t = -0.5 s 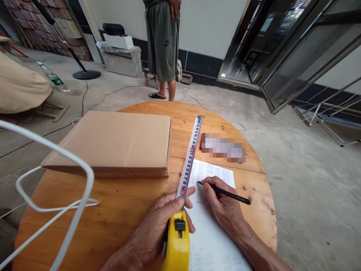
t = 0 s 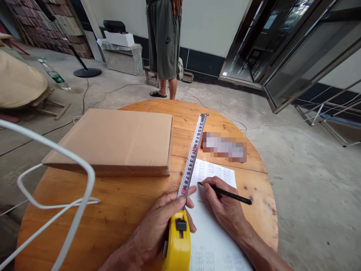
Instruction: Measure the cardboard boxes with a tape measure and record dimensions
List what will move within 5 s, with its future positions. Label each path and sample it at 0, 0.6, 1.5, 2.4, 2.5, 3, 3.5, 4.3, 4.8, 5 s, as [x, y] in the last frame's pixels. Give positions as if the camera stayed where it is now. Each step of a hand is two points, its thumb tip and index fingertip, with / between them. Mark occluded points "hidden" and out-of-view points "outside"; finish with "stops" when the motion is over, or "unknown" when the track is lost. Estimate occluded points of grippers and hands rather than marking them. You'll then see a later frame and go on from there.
black pen: [225, 193] [228, 192] [228, 193] [227, 192] [226, 192] [234, 192] [230, 192] stops
right hand: [206, 185]/[202, 187] [209, 184]/[205, 187] [209, 183]/[205, 187] [208, 184]/[204, 187] [208, 184]/[204, 187] [213, 182]/[209, 185] [211, 184]/[207, 186] stops

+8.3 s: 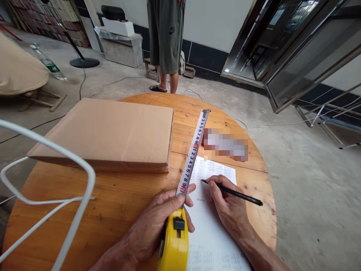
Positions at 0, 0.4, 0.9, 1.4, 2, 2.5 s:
black pen: [232, 192] [235, 192] [233, 191] [232, 191] [233, 192] [243, 193]
left hand: [186, 193]/[191, 202] [186, 193]/[192, 202] [185, 194]/[191, 203] [185, 192]/[191, 202] [185, 192]/[191, 203] [185, 194]/[193, 195]
right hand: [211, 183]/[207, 186] [214, 182]/[211, 185] [213, 181]/[210, 185] [212, 182]/[208, 185] [213, 183]/[210, 187] [221, 179]/[218, 174]

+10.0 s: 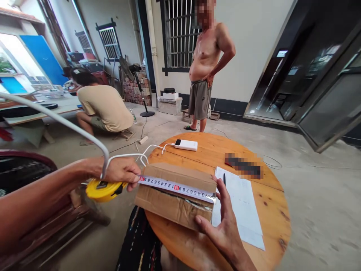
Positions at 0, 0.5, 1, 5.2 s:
yellow tape measure: [105, 189] [107, 188] [107, 233] hidden
black pen: [225, 180] [225, 180] hidden [227, 193]
brown cardboard box: [176, 196] [178, 198] [182, 174] [185, 147]
left hand: [143, 183]/[133, 192] [141, 186]/[133, 190] [139, 197]/[137, 212] unknown
right hand: [201, 211]/[220, 180] [201, 212]/[216, 180] [204, 173]/[214, 155] [232, 192]/[230, 196]

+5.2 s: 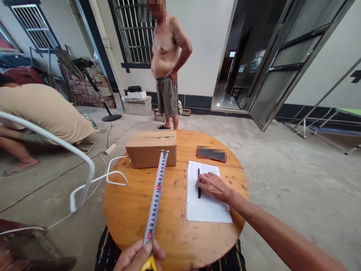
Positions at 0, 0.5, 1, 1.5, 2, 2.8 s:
yellow tape measure: hidden [175, 248] [182, 221] [185, 228] [175, 227] [189, 201]
black pen: [199, 183] [200, 186] [206, 190] [218, 195] [242, 176] [223, 176]
right hand: [203, 181]/[202, 185] [203, 187]/[203, 190] [207, 192]/[208, 196] [224, 199]/[220, 198] [242, 183]/[242, 183] [214, 174]/[213, 178]

